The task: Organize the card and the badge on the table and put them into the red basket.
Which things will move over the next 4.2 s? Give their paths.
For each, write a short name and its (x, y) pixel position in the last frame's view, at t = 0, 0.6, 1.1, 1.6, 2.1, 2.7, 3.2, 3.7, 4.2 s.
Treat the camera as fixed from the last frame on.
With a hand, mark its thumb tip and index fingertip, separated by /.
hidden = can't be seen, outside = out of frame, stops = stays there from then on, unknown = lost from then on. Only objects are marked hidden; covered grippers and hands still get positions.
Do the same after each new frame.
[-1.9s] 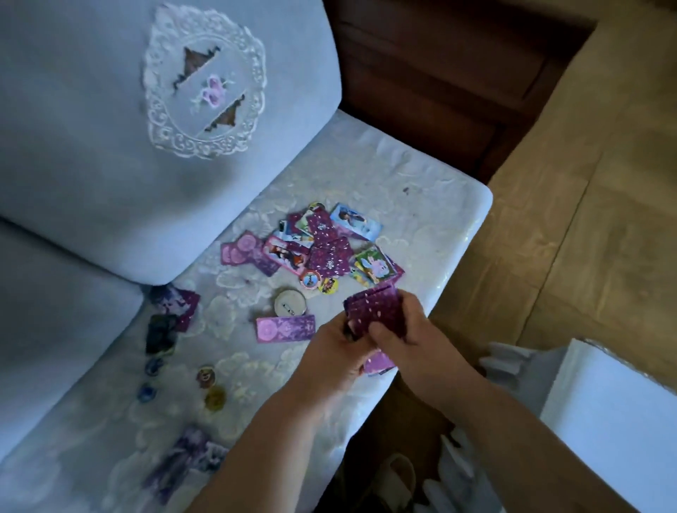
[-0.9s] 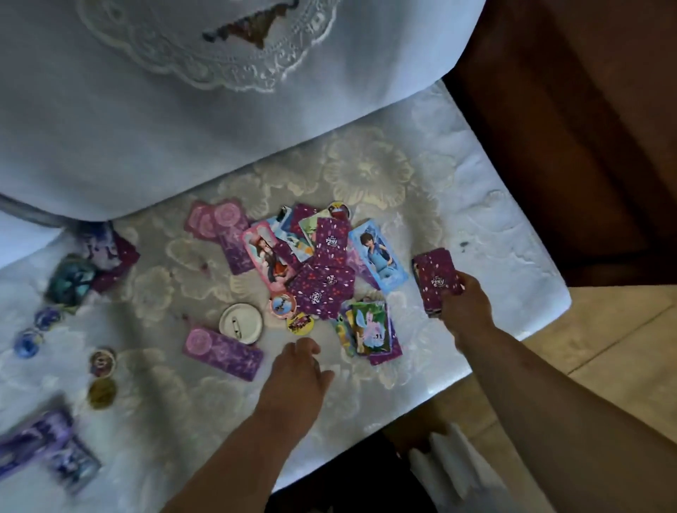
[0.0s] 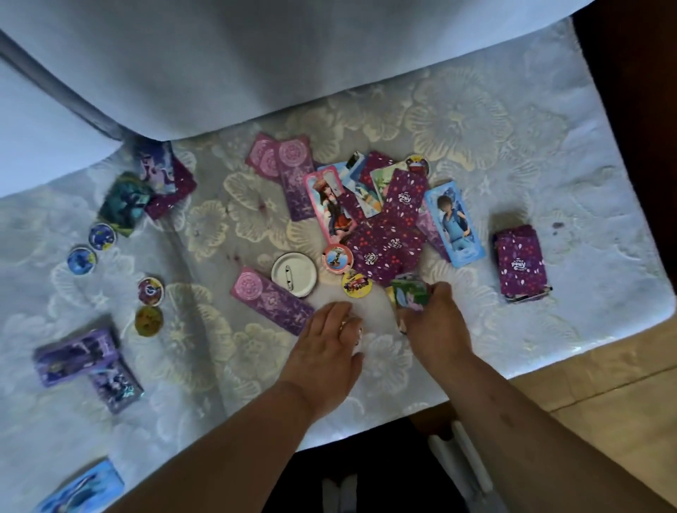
bunch of cards with green pony card on top: (408, 295) (373, 255) (453, 217) (422, 220) (456, 217) (369, 208) (237, 179) hidden hidden
long blue card with boy portrait: (455, 223) (455, 223) (450, 191) (426, 271) (435, 273) (344, 268) (316, 345) hidden hidden
long pink card with girl portrait: (331, 204) (331, 204) (329, 201) (345, 173) (274, 144) (195, 173) outside hidden hidden
left hand: (359, 358)/(353, 332) (327, 274)/(346, 234) (329, 207)/(312, 204) (370, 196)/(335, 197) (308, 170)/(304, 173) (252, 198)/(254, 191) outside/(11, 183) unknown
right hand: (407, 306)/(426, 294) (373, 271)/(385, 240) (420, 230)/(442, 224) (413, 235)/(437, 225) (433, 222)/(441, 217) (343, 212)/(341, 202) (184, 204)/(183, 164) unknown

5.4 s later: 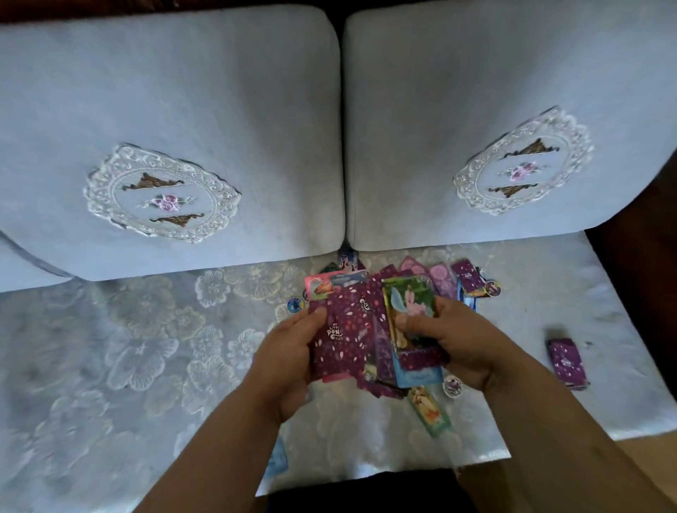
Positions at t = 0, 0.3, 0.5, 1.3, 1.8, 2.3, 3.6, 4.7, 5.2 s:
bunch of cards with green pony card on top: (402, 319) (414, 322) (445, 316) (345, 305) (341, 321) (354, 325) (370, 300) (324, 322) (325, 325)
long blue card with boy portrait: (418, 374) (420, 380) (406, 358) (360, 299) hidden hidden hidden hidden hidden
long pink card with girl portrait: (320, 286) (320, 296) (324, 298) hidden hidden hidden hidden hidden (355, 316)
left hand: (328, 311)/(346, 307) (349, 336)/(355, 319) (360, 342)/(368, 320) (339, 286)/(341, 281) (330, 270)/(337, 290) (345, 280)/(324, 277) (299, 263)/(333, 267) (345, 287)/(332, 268) (322, 276)/(339, 285)
right hand: (394, 322)/(388, 312) (404, 322)/(399, 312) (423, 313)/(422, 303) (329, 335)/(354, 290) (330, 342)/(331, 313) (356, 337)/(358, 327) (359, 313)/(372, 297) (316, 389)/(342, 329) (376, 329)/(376, 302)

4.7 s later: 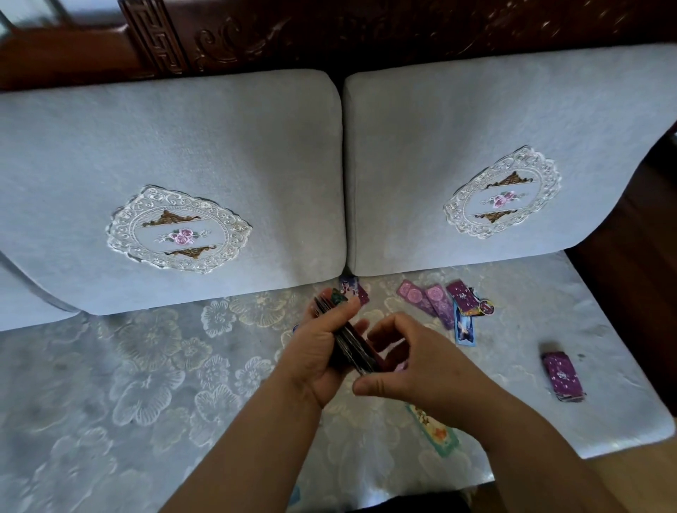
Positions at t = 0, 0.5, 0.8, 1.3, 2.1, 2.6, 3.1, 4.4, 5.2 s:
bunch of cards with green pony card on top: (345, 336) (341, 343) (333, 332) (313, 347) (348, 386) (378, 397) (386, 394) (395, 360) (410, 366)
long blue card with boy portrait: hidden hidden (359, 334) (355, 339) (426, 406) (417, 401) stops
long pink card with girl portrait: hidden (373, 329) (358, 314) (352, 311) (445, 456) (467, 431) (442, 407) (426, 408) (426, 408)
bunch of long pink-purple patterned cards: (426, 298) (426, 298) (426, 298) (426, 298) (426, 298) (426, 298) (426, 298) (412, 301) (455, 319)
long blue-bordered character card: (463, 326) (463, 326) (463, 326) (463, 326) (463, 326) (463, 326) (463, 326) (463, 326) (443, 326)
left hand: (362, 304)/(347, 289) (337, 297)/(351, 305) (316, 290)/(330, 303) (294, 313)/(314, 319) (334, 353)/(343, 354) (365, 366)/(370, 377) (376, 357)/(371, 367) (389, 334)/(385, 337) (406, 340)/(407, 344)
right hand: (345, 393)/(363, 341) (391, 341)/(389, 317) (363, 350)/(369, 343) (384, 345)/(383, 343) (438, 431)/(440, 434) (485, 451)/(471, 438) (467, 425)/(461, 410) (418, 311)/(427, 303) (445, 332)/(459, 326)

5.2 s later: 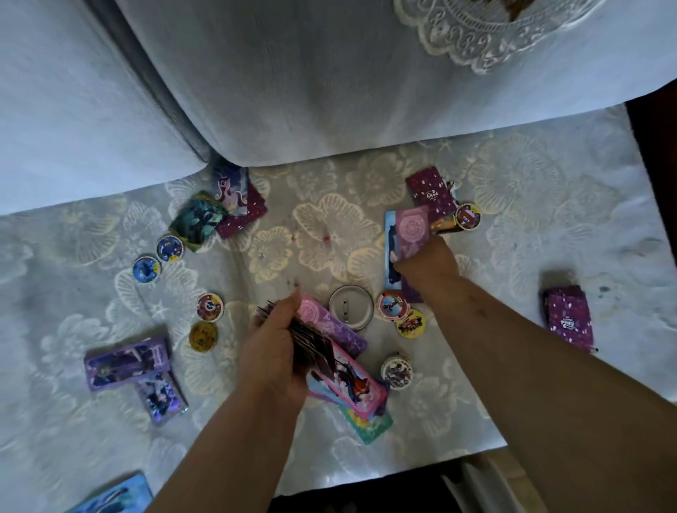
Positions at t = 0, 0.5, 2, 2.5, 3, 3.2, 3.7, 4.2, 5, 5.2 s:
bunch of cards with green pony card on top: (307, 344) (247, 392) (354, 293) (276, 299) (170, 341) (151, 342) (179, 347) (172, 362) (133, 382) (113, 389)
bunch of long pink-purple patterned cards: (413, 238) (332, 365) (346, 383) stops
long blue-bordered character card: (391, 250) (320, 388) hidden hidden hidden hidden hidden hidden hidden hidden
few purple speckled cards: (432, 195) (432, 195) (390, 244) (350, 247) (246, 193) (251, 210) (234, 313) (278, 273) (138, 352) hidden
blue card with pink pony: (232, 187) (232, 187) (232, 187) (232, 187) (234, 184) (235, 183) (203, 288) (243, 279) hidden hidden
purple speckled card: (245, 213) (245, 213) (245, 213) (245, 213) (245, 213) (230, 238) (170, 296) (184, 324) (110, 333) (83, 344)
left hand: (305, 295)/(306, 303) (231, 343)/(232, 347) (359, 271)/(348, 260) (277, 276)/(263, 260) (171, 317)/(159, 299) (153, 317)/(142, 299) (183, 296)/(192, 274) (174, 311)/(190, 298) (131, 345)/(159, 309) (110, 345)/(125, 323)
right hand: (395, 259)/(420, 247) (333, 379)/(346, 358) (403, 272)/(410, 221) (357, 245)/(366, 237) (237, 196)/(259, 195) (235, 217)/(256, 218) (219, 315)/(216, 306) (257, 278)/(255, 274) (154, 305)/(134, 268) (204, 249)/(181, 208)

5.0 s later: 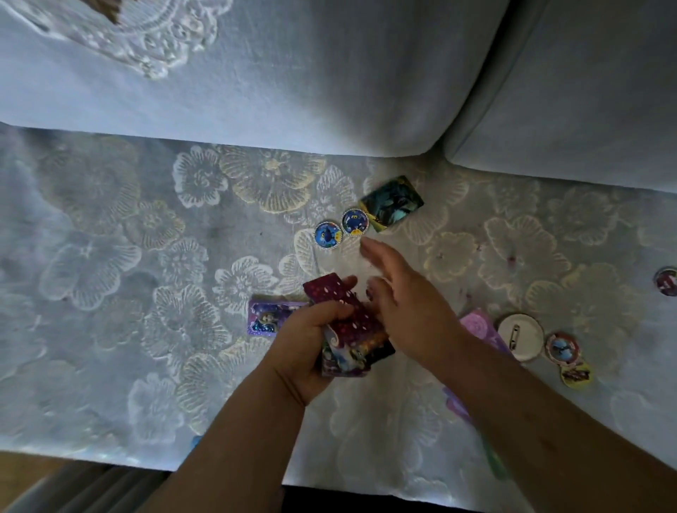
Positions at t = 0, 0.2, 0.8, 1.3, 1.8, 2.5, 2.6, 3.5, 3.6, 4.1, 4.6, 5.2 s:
bunch of cards with green pony card on top: (345, 349) (312, 346) (240, 384) (267, 423) (317, 431) (389, 443) (387, 440) (349, 428) (320, 436) (207, 463) (328, 435) (541, 379)
purple speckled card: (328, 293) (291, 293) hidden hidden hidden hidden hidden hidden hidden hidden hidden hidden
dark green shiny card: (391, 203) (380, 206) (328, 300) (345, 285) (442, 373) (507, 397) (506, 392) (348, 412) (308, 425) hidden hidden hidden
long purple character card: (275, 317) (275, 317) (275, 317) (323, 306) (417, 371) (477, 398) (482, 410) (502, 415) stops
long glittery purple card: (307, 355) (307, 355) (307, 355) (307, 355) (309, 343) (500, 458) (508, 444) hidden hidden hidden hidden hidden
long blue card with full-length figure: (227, 450) (227, 450) (227, 450) (227, 450) (227, 450) (227, 450) (227, 450) (227, 450) (227, 450) (243, 452) (475, 374) (473, 386)
left hand: (357, 313)/(372, 284) (322, 304)/(323, 284) (238, 357)/(240, 335) (259, 377)/(258, 378) (305, 344)/(287, 348) (430, 400)/(433, 399) (426, 394)/(428, 389) (355, 387)/(357, 365) (306, 408)/(311, 375) (170, 430)/(163, 421) (316, 374)/(321, 394) (598, 362)/(564, 363)
right hand: (371, 279)/(360, 237) (392, 234)/(383, 187) (328, 306)/(332, 278) (328, 299)/(339, 292) (423, 375)/(425, 364) (504, 408)/(509, 391) (509, 406)/(511, 398) (356, 397)/(362, 397) (335, 396)/(339, 399) (273, 466)/(266, 441) (489, 401)/(505, 385) (602, 413)/(609, 386)

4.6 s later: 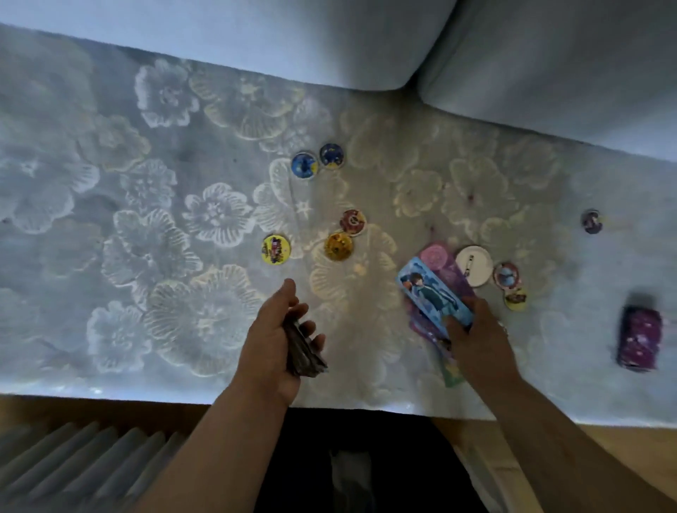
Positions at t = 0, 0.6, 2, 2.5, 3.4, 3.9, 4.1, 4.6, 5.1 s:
bunch of cards with green pony card on top: (303, 349) (490, 298) (635, 341) (635, 341) (635, 341) (635, 341) hidden hidden hidden
red-rimmed badge with blue centre: (507, 276) (507, 276) (507, 276) (511, 298) (583, 225) (442, 269) hidden hidden hidden
dark red badge: (591, 221) (591, 221) (591, 221) (591, 221) (576, 227) hidden hidden hidden hidden
small stack of white patterned badges: (495, 334) (495, 334) (495, 334) (495, 334) (511, 330) (447, 269) (384, 280) hidden hidden
golden badge: (338, 246) (338, 246) (338, 246) (338, 246) (338, 246) (338, 246) (338, 246) (337, 248) (334, 156)
left hand: (294, 285)/(298, 303) (536, 270)/(509, 277) (485, 264)/(480, 249) (471, 266)/(469, 237) (515, 327)/(514, 316) (447, 243)/(478, 247) (382, 242)/(395, 256) (297, 251)/(280, 235) (283, 258)/(272, 244)
right hand: (447, 315)/(460, 303) (537, 310)/(543, 289) (529, 305)/(539, 279) (506, 316)/(519, 285) (588, 223)/(596, 219) (444, 273)/(438, 242) (410, 250)/(401, 237) (341, 246)/(337, 226) (339, 152)/(352, 135)

